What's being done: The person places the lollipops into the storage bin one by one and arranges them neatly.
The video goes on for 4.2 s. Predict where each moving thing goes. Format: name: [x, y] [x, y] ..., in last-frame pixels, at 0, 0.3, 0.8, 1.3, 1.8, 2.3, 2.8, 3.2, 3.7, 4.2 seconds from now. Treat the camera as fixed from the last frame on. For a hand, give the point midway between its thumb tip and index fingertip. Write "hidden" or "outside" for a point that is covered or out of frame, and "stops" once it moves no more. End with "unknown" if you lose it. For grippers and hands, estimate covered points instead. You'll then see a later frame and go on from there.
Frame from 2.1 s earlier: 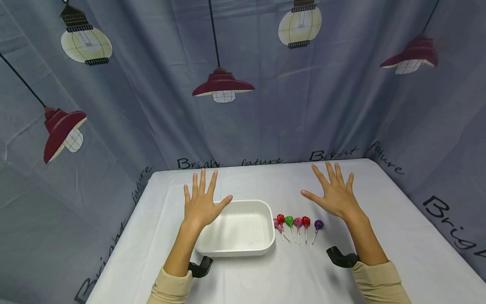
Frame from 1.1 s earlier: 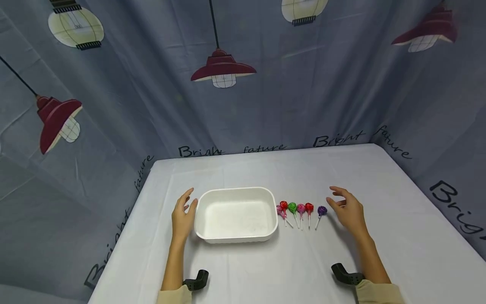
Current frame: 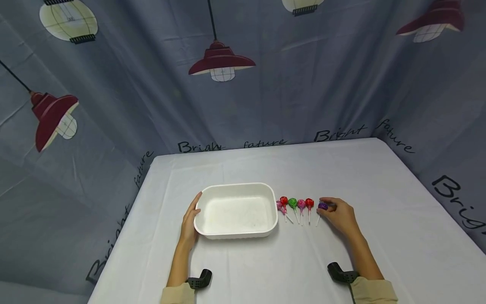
purple lollipop: [323, 207] [323, 207] [320, 205] [308, 199] [290, 182] [268, 179] [239, 183] [221, 193] [212, 203] [209, 208]
right hand: [326, 205] [327, 206] [323, 203] [311, 196] [293, 180] [271, 178] [243, 181] [226, 192] [216, 202] [214, 206]

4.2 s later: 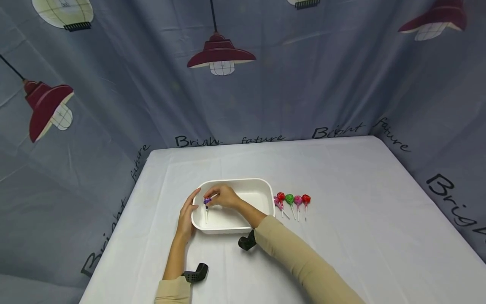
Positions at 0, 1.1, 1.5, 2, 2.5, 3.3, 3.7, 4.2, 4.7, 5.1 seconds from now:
right hand: [212, 202] [212, 202] [215, 196] [228, 177] [288, 164] [314, 189] [312, 197] [310, 199] stops

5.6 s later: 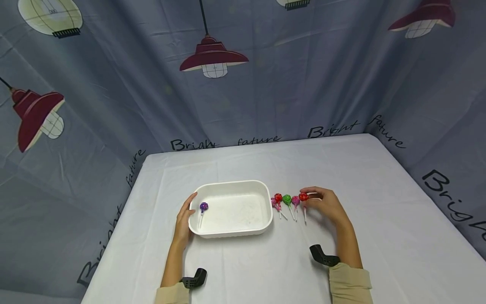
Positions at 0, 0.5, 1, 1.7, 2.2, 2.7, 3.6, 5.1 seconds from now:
red lollipop: [303, 198] [290, 188] [258, 186] [225, 189] [216, 200] [213, 204] stops
right hand: [308, 197] [294, 187] [263, 185] [230, 188] [221, 200] [218, 205] [216, 205] [268, 173]

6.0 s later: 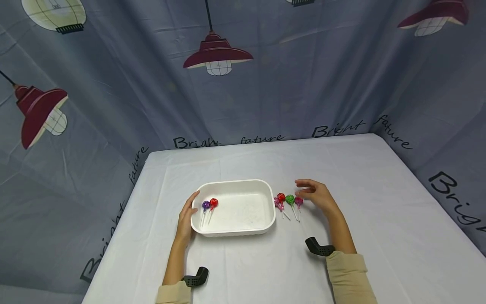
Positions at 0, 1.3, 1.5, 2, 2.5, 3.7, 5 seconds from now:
pink lollipop: [298, 203] [300, 200] [298, 197] [288, 185] [262, 178] [222, 196] [222, 202]
right hand: [302, 188] [303, 199] [302, 196] [291, 184] [266, 176] [226, 195] [226, 202]

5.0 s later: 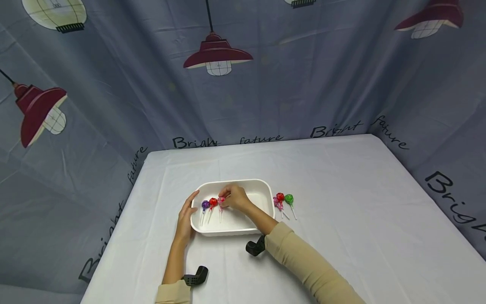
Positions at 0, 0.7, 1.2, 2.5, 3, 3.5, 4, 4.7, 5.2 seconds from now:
green lollipop: [289, 200] [289, 200] [289, 200] [289, 200] [289, 200] [288, 200] [289, 200] [285, 189] [266, 179]
right hand: [226, 202] [226, 200] [236, 191] [297, 183] [295, 196] [294, 200] [295, 200] [290, 189] [271, 179]

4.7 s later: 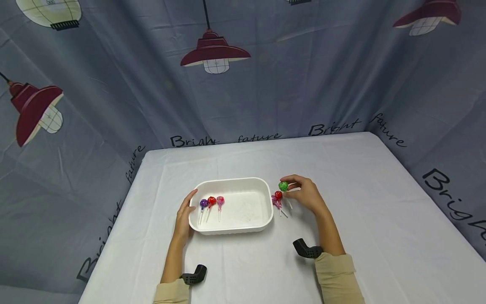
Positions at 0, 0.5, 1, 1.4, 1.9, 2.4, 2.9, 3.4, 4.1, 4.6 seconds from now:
green lollipop: [283, 187] [265, 177] [240, 183] [228, 191] [228, 196] [229, 198] stops
right hand: [288, 187] [269, 178] [244, 182] [234, 190] [233, 197] [233, 200] [233, 202] [234, 200] [242, 199] [267, 182]

